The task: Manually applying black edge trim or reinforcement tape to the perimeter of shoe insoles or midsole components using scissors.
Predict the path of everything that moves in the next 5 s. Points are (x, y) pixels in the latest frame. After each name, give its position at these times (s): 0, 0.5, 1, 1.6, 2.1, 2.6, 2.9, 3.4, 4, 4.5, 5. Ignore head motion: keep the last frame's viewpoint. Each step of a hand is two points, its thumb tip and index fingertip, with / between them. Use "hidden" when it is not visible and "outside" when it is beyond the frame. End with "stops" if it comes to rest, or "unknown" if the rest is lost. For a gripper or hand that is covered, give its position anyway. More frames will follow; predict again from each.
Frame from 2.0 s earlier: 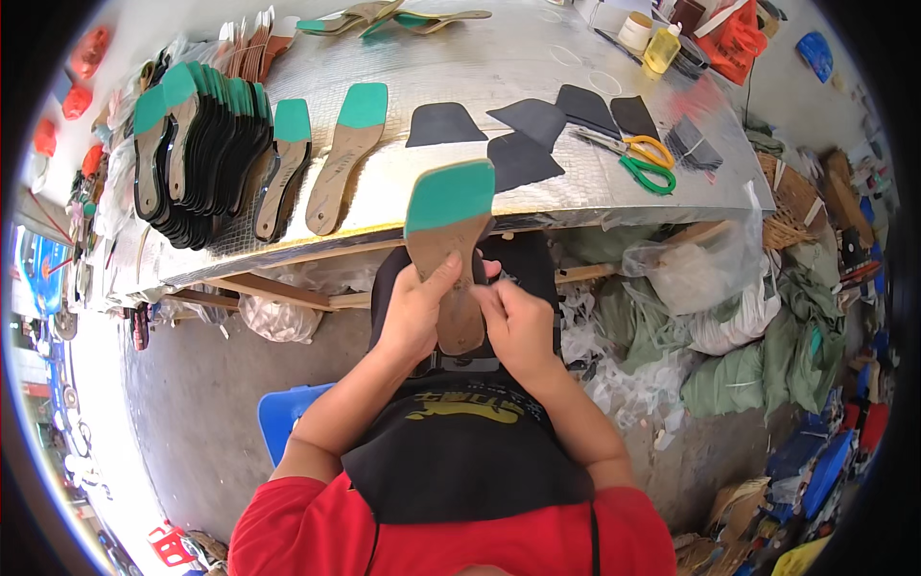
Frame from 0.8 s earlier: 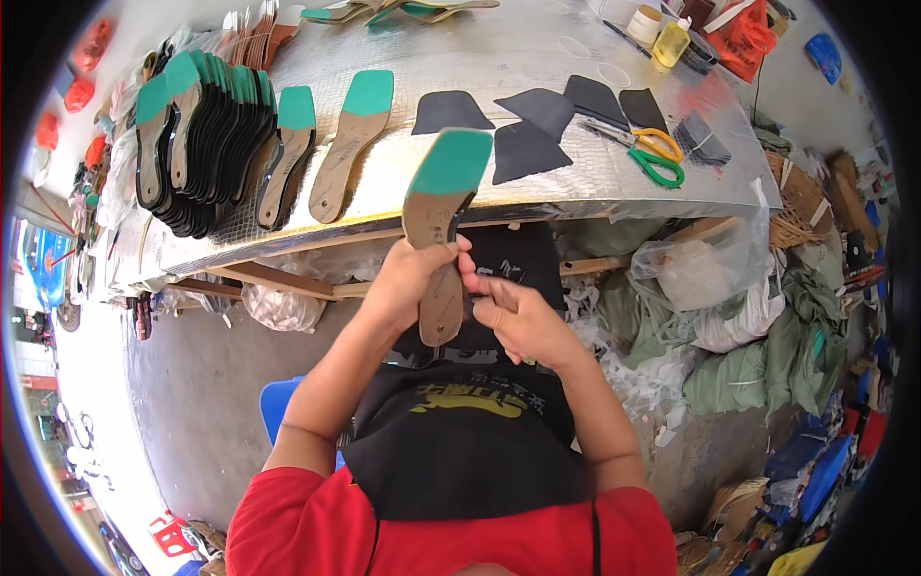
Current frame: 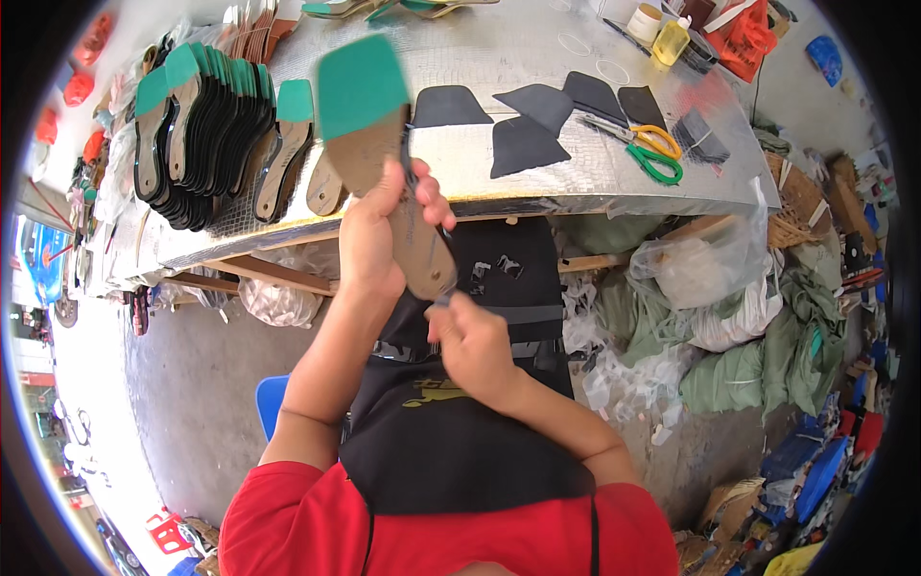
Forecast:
tan insole with green toe: (384, 170) (421, 275) (435, 297) (434, 279) (408, 276) (353, 298) (277, 303) (336, 317) (348, 323) (392, 310) (414, 325)
small green-handled thread snips: (436, 343) (527, 250) (476, 282) (505, 267) (487, 285) (422, 293) (492, 238) (400, 357) (410, 271) (438, 302) (438, 251)
black edge trim strip: (511, 312) (506, 233) (491, 256) (466, 253) (440, 280) (391, 295) (365, 277) (443, 294) stops
left hand: (396, 165)/(422, 174) (468, 265)/(451, 250) (461, 241)/(467, 248) (427, 205)/(456, 222) (391, 206)/(412, 218) (314, 237)/(356, 270) (245, 259)/(272, 274) (284, 281)/(320, 289) (297, 287)/(349, 299) (400, 280)/(392, 284) (401, 252)/(420, 249)
right hand: (430, 317)/(435, 304) (522, 247)/(515, 234) (474, 270)/(483, 258) (483, 265)/(473, 277) (458, 285)/(450, 299) (422, 298)/(412, 295) (468, 245)/(467, 220) (378, 288)/(365, 307) (399, 277)/(396, 299) (417, 297)/(424, 308) (420, 248)/(426, 262)

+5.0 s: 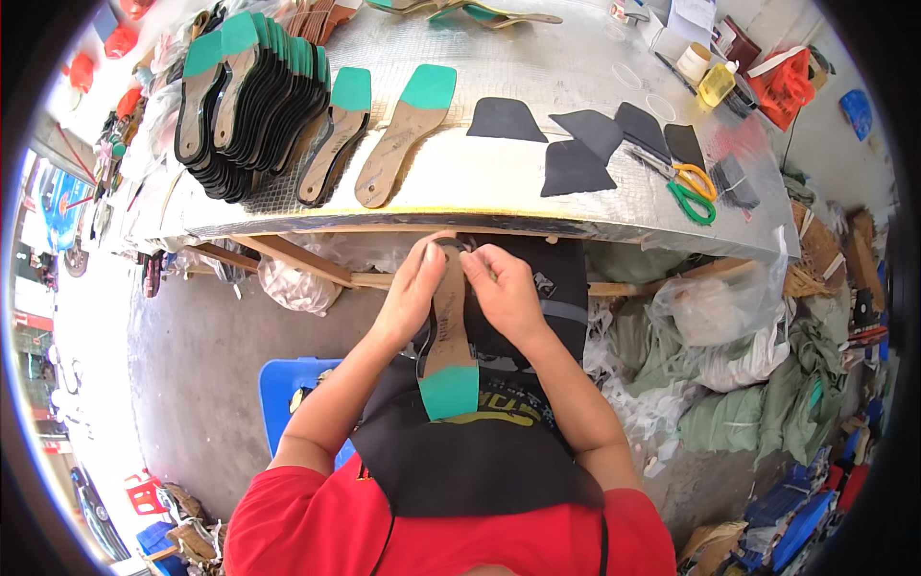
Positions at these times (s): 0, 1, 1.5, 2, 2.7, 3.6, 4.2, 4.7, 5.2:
tan insole with green toe: (449, 328) (439, 328) (489, 254) (529, 237) (441, 194) (210, 99) (193, 89) stops
small green-handled thread snips: (482, 259) hidden hidden hidden (545, 267) (462, 285) (522, 270) (557, 244) (577, 280)
black edge trim strip: (561, 310) (561, 310) (561, 310) (561, 310) (561, 310) (455, 278) (489, 251) (514, 260) (563, 241)
left hand: (449, 255)/(463, 255) (390, 231)/(439, 253) (400, 213)/(494, 256) (482, 265)/(517, 288) (436, 258)/(445, 278) (217, 94)/(185, 90) (447, 225)/(452, 272) (507, 269)/(505, 275) (427, 130)/(405, 114)
right hand: (466, 254)/(468, 269) (459, 337)/(467, 337) (562, 257)/(563, 227) (513, 296)/(517, 276) (518, 257)/(514, 251) (455, 285)/(457, 279) (483, 273)/(490, 272) (528, 241)/(514, 239) (563, 251)/(550, 249)

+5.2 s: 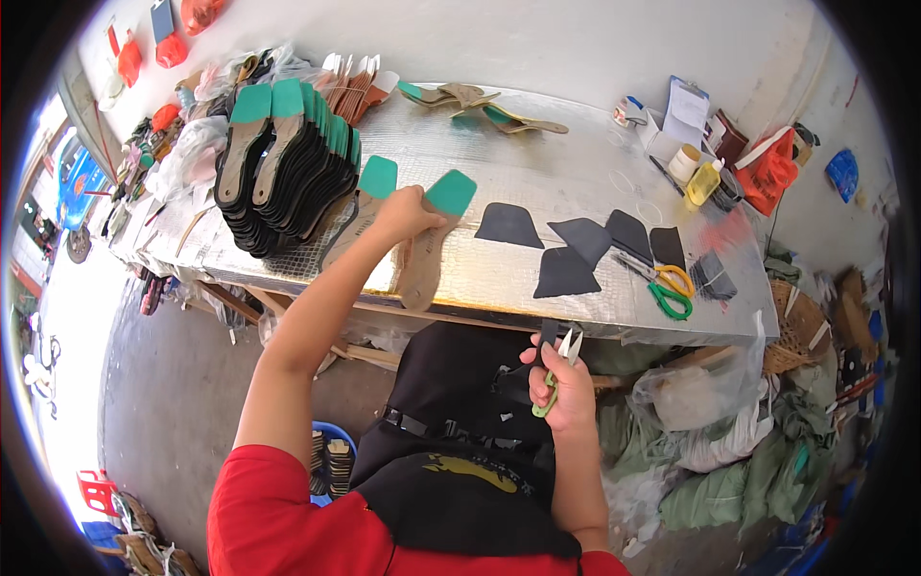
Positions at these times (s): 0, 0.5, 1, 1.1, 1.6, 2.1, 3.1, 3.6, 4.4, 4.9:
tan insole with green toe: (430, 238) (488, 351) (484, 359) (483, 358) (487, 360) (496, 347) (492, 370) (461, 320) (442, 290) (439, 374)
small green-handled thread snips: (558, 369) (546, 350) (535, 361) (536, 363) (536, 366) (537, 359) (545, 356) (522, 397) (542, 368) (522, 372)
black edge trim strip: (548, 334) (533, 317) (525, 325) (526, 326) (513, 350) (517, 351) (514, 367) (491, 379) (544, 339) (512, 343)
left hand: (438, 225)/(421, 206) (501, 318)/(524, 297) (487, 328)/(509, 315) (485, 322)/(503, 312) (496, 325)/(513, 316) (500, 347)/(513, 345) (508, 379)/(516, 383) (478, 330)/(487, 330) (463, 308)/(474, 312) (475, 358)/(469, 357)
right hand: (548, 343)/(537, 341) (529, 333)/(531, 318) (522, 343)/(528, 325) (524, 343)/(528, 329) (514, 360)/(510, 378) (514, 353)/(502, 361) (512, 351)/(512, 357) (498, 399)/(499, 384) (527, 345)/(514, 356) (534, 369)/(525, 347)

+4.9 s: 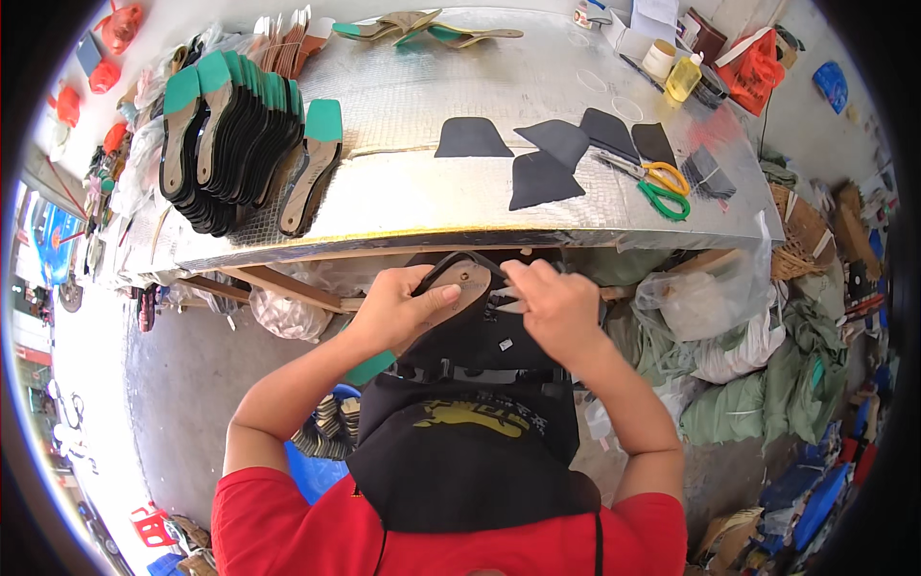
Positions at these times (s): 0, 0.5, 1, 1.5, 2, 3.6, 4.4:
tan insole with green toe: (420, 314) (442, 318) (448, 304) (436, 298) (398, 303) (398, 327) (447, 348)
small green-handled thread snips: (509, 298) (469, 302) (509, 309) (511, 308) (487, 302) (467, 301) (491, 264)
black edge trim strip: (495, 268) (480, 275) (478, 293) (476, 308) (458, 307) (547, 311) (547, 311)
left hand: (455, 291)/(451, 290) (460, 252)/(464, 265) (449, 237)/(467, 249) (426, 224)/(443, 238) (372, 239)/(407, 280) (359, 282)/(413, 308) (449, 295)/(452, 279)
right hand: (523, 294)/(508, 270) (465, 294)/(472, 277) (490, 307)/(482, 316) (485, 315)/(474, 325) (470, 319)/(467, 316) (449, 293)/(452, 311) (463, 265)/(465, 279)

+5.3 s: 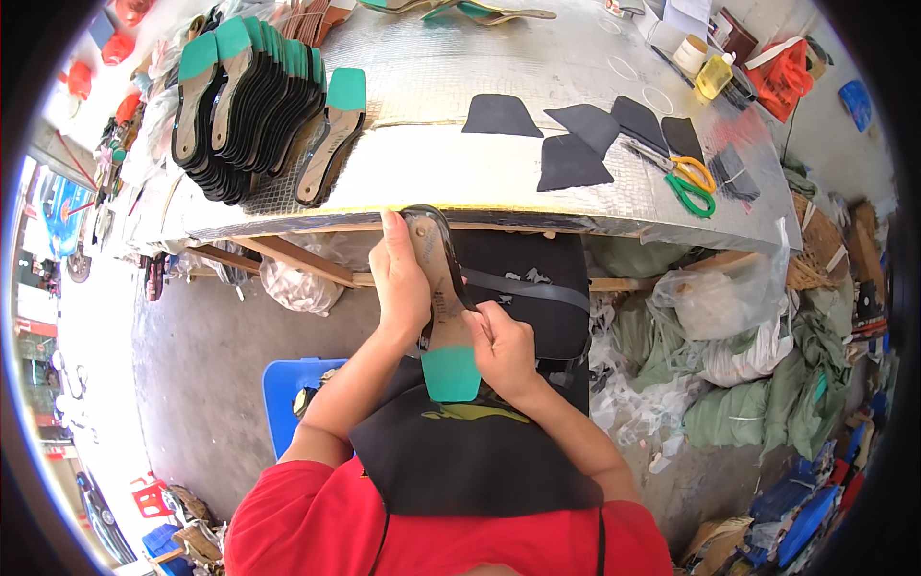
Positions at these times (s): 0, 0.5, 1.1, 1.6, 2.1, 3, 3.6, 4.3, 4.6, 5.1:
tan insole with green toe: (443, 307) (503, 271) (507, 247) (352, 136) (195, 94) stops
tan insole with green toe: hidden hidden hidden hidden hidden hidden (415, 33) (467, 28) (488, 110) (498, 279)
insole with yellow underside: hidden hidden hidden hidden hidden outside (484, 25) (498, 32) stops
small green-handled thread snips: hidden hidden (564, 265) (546, 275) (556, 283) (484, 281) (503, 294) (524, 293) (617, 259) (567, 279)
black edge trim strip: (530, 288) (530, 288) (530, 288) (530, 288) (530, 288) (457, 256) (487, 251) (515, 242) (628, 177) (584, 224)
left hand: (389, 212)/(437, 245) (466, 255)/(522, 276) (473, 288)/(505, 308) (358, 199)/(349, 190) (209, 101)/(172, 115) (411, 55)/(402, 47) (473, 20)/(466, 20) (465, 37)/(458, 23) (484, 97)/(489, 78) (510, 242)/(532, 218)
right hand: (468, 314)/(473, 313) (584, 241)/(589, 209) (537, 244)/(538, 260) (544, 243)/(517, 244) (533, 279)/(523, 285) (472, 286)/(477, 289) (485, 299)/(484, 305) (507, 292)/(500, 295) (592, 232)/(583, 229) (550, 261)/(553, 237)

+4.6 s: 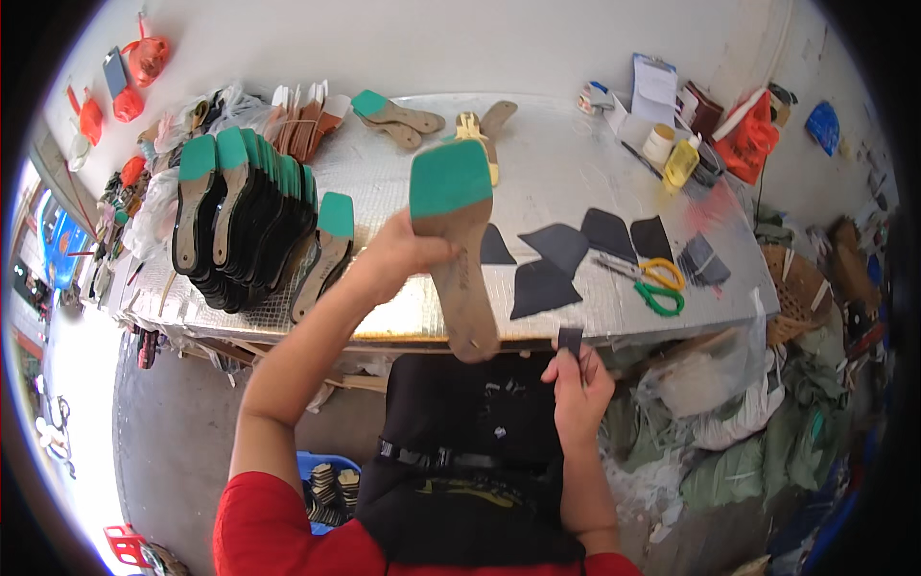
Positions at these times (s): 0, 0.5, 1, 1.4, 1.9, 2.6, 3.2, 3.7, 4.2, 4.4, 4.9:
tan insole with green toe: (458, 248) (471, 408) (471, 408) (472, 403) (496, 385) (462, 374) (468, 399) (473, 402) (421, 351) (416, 334) (392, 331)
small green-handled thread snips: (583, 374) (535, 400) (528, 404) (522, 416) (535, 398) (506, 426) (528, 382) (520, 384) (496, 424) (453, 456) (504, 419)
black edge trim strip: (570, 343) (519, 376) (511, 378) (503, 396) (517, 399) (485, 401) (506, 404) (491, 412) (469, 409) (527, 438) (497, 395)
left hand: (452, 238)/(458, 213) (479, 378)/(501, 349) (466, 372)/(488, 365) (473, 365)/(495, 353) (480, 380)/(490, 351) (463, 368)/(487, 367) (493, 401)/(496, 407) (487, 411)/(496, 414) (434, 350)/(448, 349) (431, 335)/(446, 337) (388, 324)/(421, 316)
right hand: (558, 353)/(550, 351) (518, 386)/(520, 364) (511, 389)/(512, 369) (500, 406)/(496, 406) (512, 394)/(503, 405) (490, 417)/(488, 411) (508, 378)/(502, 377) (496, 380)/(492, 387) (490, 424)/(489, 414) (458, 449)/(459, 428) (491, 394)/(484, 397)

